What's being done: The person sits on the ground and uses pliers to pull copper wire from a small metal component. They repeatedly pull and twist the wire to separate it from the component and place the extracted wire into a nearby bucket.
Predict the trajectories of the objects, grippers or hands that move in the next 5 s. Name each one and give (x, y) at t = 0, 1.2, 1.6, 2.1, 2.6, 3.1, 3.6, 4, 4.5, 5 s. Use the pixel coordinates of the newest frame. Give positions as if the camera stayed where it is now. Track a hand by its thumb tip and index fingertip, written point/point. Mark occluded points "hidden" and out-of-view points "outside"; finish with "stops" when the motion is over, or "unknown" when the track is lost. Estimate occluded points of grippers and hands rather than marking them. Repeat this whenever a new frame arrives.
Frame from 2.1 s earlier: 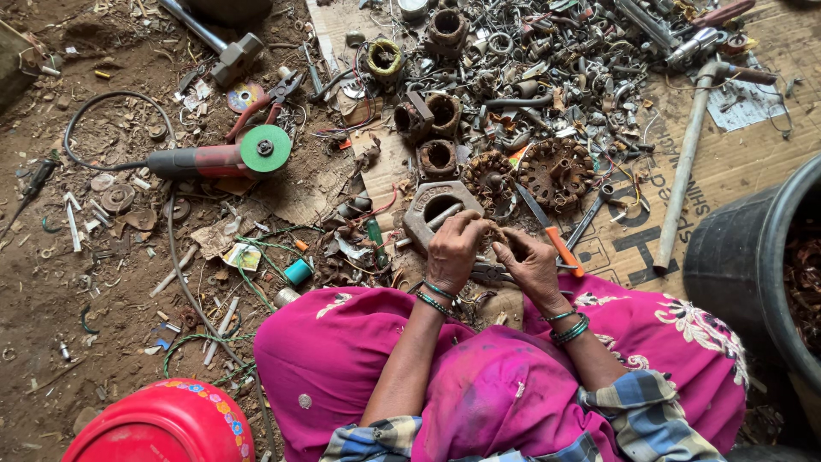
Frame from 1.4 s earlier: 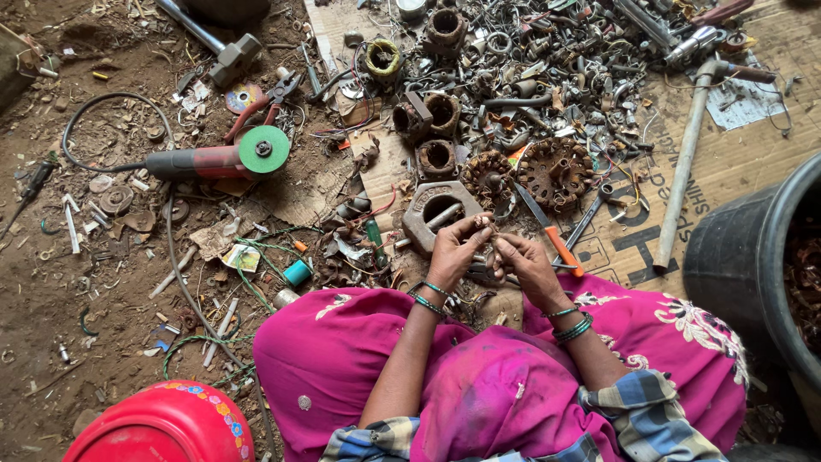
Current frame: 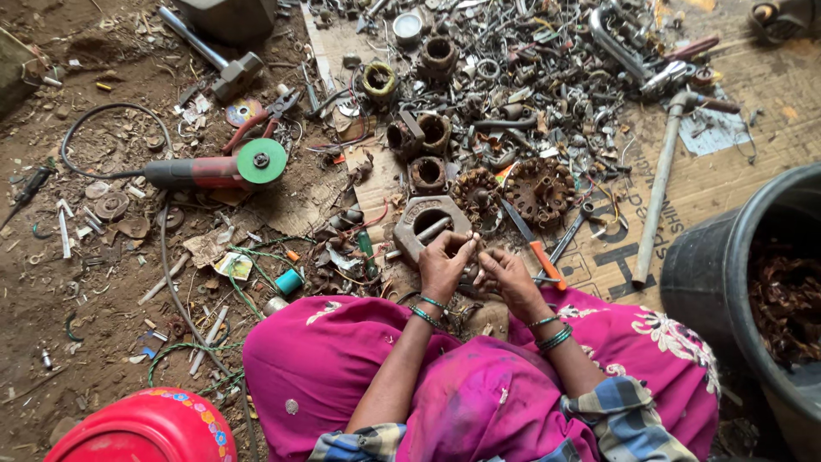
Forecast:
small copper wire coil piece: (480, 249) (476, 241) (481, 237) (479, 240) (474, 242) (480, 240) (478, 253) (467, 240) (477, 214) (495, 213)
left hand: (472, 242)/(468, 241) (463, 238)/(467, 239) (473, 243)/(478, 241) (472, 243)/(474, 244) (471, 240)/(469, 242) (480, 249)/(482, 244) (473, 245)/(479, 246) (465, 242)/(471, 241) (473, 219)/(477, 215) (485, 212)/(483, 210)
right hand: (484, 257)/(476, 260) (489, 259)/(479, 247) (486, 260)/(482, 249) (484, 262)/(481, 252) (487, 260)/(475, 251) (484, 263)/(477, 253) (477, 263)/(475, 251) (479, 260)/(468, 254) (484, 237)/(472, 228) (494, 209)/(493, 202)

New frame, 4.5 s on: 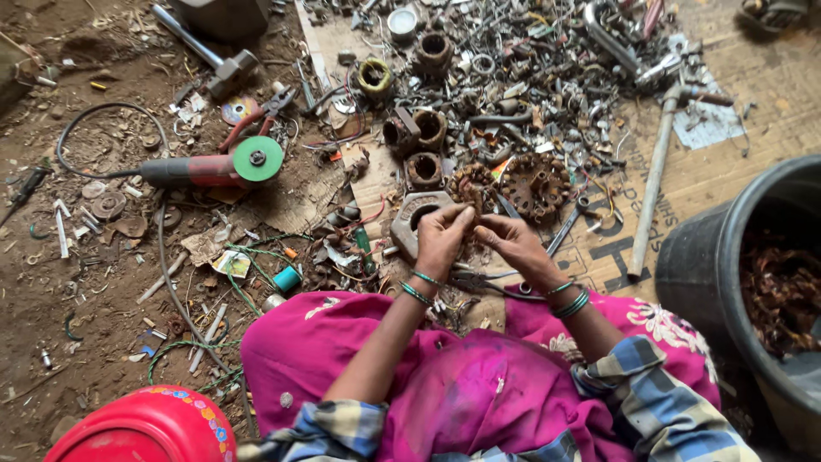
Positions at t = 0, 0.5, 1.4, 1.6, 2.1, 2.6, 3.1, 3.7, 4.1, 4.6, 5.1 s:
small copper wire coil piece: (473, 205) (491, 204) (483, 206) (488, 200) (488, 208) (471, 203) (435, 281) (494, 210) (497, 216) (496, 228) (488, 212)
left hand: (470, 210)/(473, 207) (481, 203)/(479, 201) (479, 209)/(482, 207) (470, 200)/(471, 185) (480, 210)/(486, 191) (468, 193)/(466, 189) (425, 182)/(431, 186) (454, 189)/(447, 176) (492, 215)/(495, 205) (489, 214)/(493, 222) (483, 205)/(483, 199)
right hand: (480, 228)/(469, 219) (490, 200)/(490, 193) (488, 209)/(485, 196) (489, 211)/(482, 188) (494, 205)/(485, 221) (474, 200)/(472, 215) (451, 279)/(450, 278) (523, 206)/(496, 214) (517, 212)/(495, 226) (507, 222)/(498, 227) (484, 227)/(474, 213)

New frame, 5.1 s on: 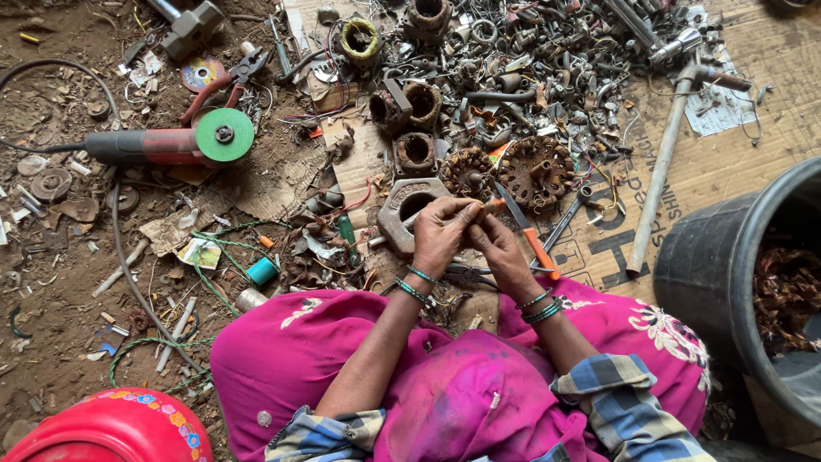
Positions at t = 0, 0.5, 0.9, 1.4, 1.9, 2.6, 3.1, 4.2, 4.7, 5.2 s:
small copper wire coil piece: (480, 212) (492, 208) (479, 203) (455, 218) (469, 217) (486, 220) (495, 230) (482, 227) (476, 240) (473, 232)
left hand: (476, 205)/(476, 198) (482, 211)/(486, 202) (469, 204)/(474, 203) (447, 198)/(449, 196) (464, 205)/(466, 202) (360, 177)/(362, 163) (353, 166)/(344, 169) (470, 225)/(469, 232) (473, 221)/(472, 207) (463, 212)/(476, 203)
right hand: (475, 227)/(464, 211) (483, 225)/(476, 210) (477, 228)/(464, 221) (458, 235)/(454, 247) (473, 224)/(462, 220) (500, 226)/(475, 229) (517, 226)/(490, 247) (492, 223)/(482, 214) (483, 229)/(466, 235) (490, 232)/(475, 239)

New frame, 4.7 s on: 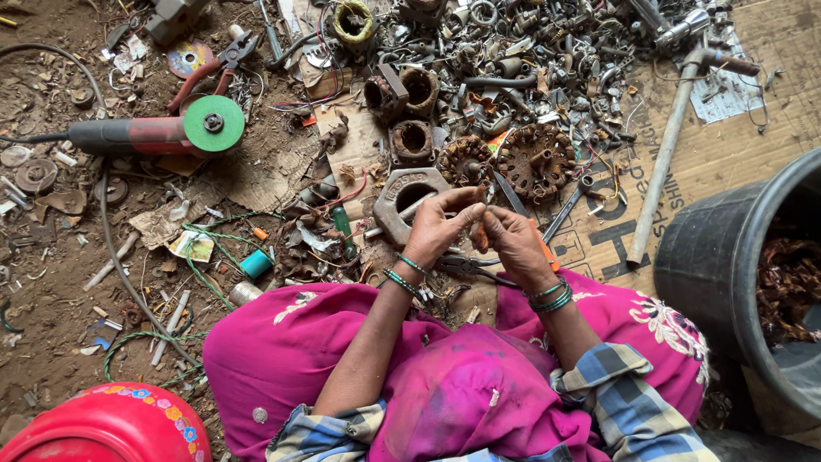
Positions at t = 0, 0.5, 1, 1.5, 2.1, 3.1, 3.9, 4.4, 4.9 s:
small copper wire coil piece: (482, 225) (479, 217) (476, 202) (486, 196) (480, 201) (478, 193) (461, 309) (479, 218) (487, 221)
left hand: (479, 205)/(479, 191) (469, 196)/(483, 187) (467, 193)/(477, 192) (483, 209)/(480, 202) (477, 207)/(471, 203) (477, 198)/(476, 197) (400, 159)/(403, 158) (472, 202)/(475, 184) (478, 218)/(481, 207)
right hand: (490, 214)/(473, 220) (498, 216)/(481, 224) (484, 219)/(475, 218) (479, 218)/(483, 207) (481, 221)/(482, 213) (500, 208)/(484, 215) (485, 308)/(488, 312) (483, 227)/(475, 218) (485, 231)/(483, 222)

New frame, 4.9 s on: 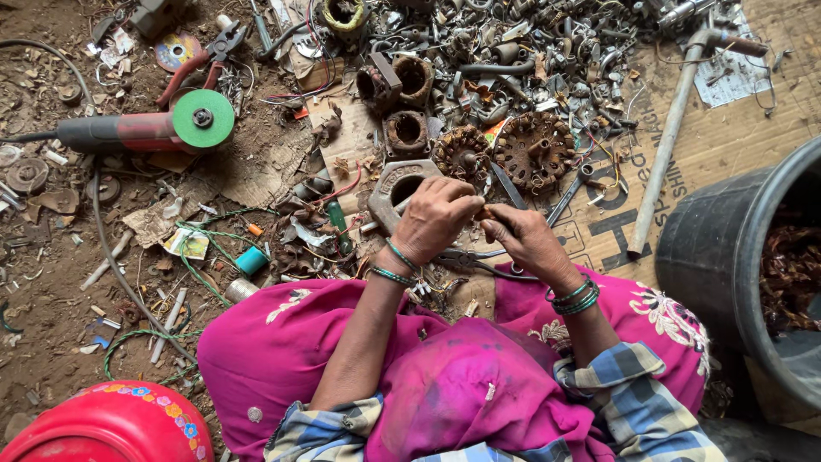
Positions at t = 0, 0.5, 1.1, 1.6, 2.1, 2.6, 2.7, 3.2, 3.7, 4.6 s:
small copper wire coil piece: (484, 214) (469, 197) (483, 185) (476, 185) (491, 188) (481, 181) (494, 174) (498, 185) stops
left hand: (475, 211)/(478, 200) (456, 183)/(458, 180) (490, 204)/(472, 179) (468, 191)/(460, 187) (475, 196)/(476, 180) (470, 164)/(482, 172) (475, 168)/(489, 171) (483, 180)/(495, 179) (489, 182)/(491, 171) (486, 175)/(488, 177)
right hand: (482, 225)/(480, 215) (467, 214)/(462, 197) (481, 212)/(489, 188) (476, 214)/(481, 191) (486, 204)/(477, 211) (486, 197)/(475, 197) (497, 191)/(479, 191) (506, 200)/(480, 185) (493, 195)/(483, 174) (506, 191)/(485, 200)

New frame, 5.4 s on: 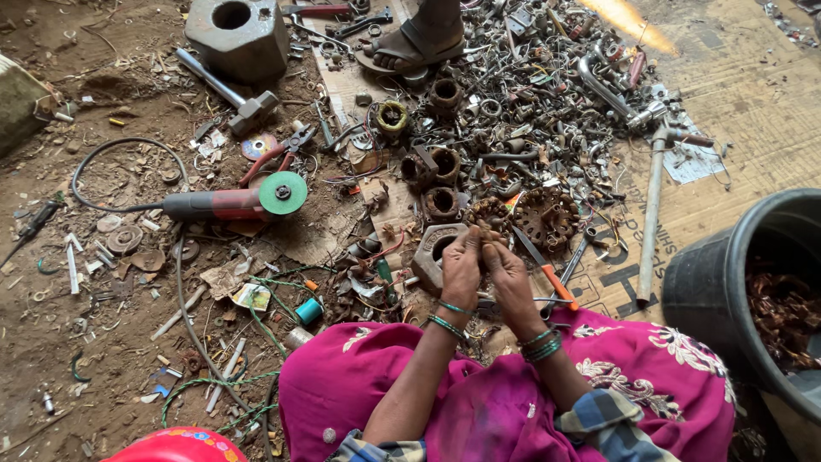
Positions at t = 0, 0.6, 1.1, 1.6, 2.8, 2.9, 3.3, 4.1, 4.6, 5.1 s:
small copper wire coil piece: (485, 237) (469, 239) (493, 236) (489, 232) (500, 233) (499, 233) (471, 245) (479, 255) (490, 254) (504, 254)
left hand: (472, 229)/(491, 233) (452, 223)/(469, 234) (492, 234)/(488, 225) (475, 230)/(492, 227) (489, 231)/(500, 227) (491, 233)/(504, 226) (467, 228)/(478, 234) (480, 245)/(476, 257) (489, 249)/(490, 245) (503, 252)/(509, 248)
right hand: (488, 248)/(470, 241) (481, 245)/(466, 254) (497, 239)/(474, 233) (497, 237)/(479, 250) (507, 236)/(486, 242) (509, 239)/(488, 244) (479, 255)/(468, 275) (485, 267)/(487, 263) (493, 261)/(498, 258) (496, 254)/(489, 252)

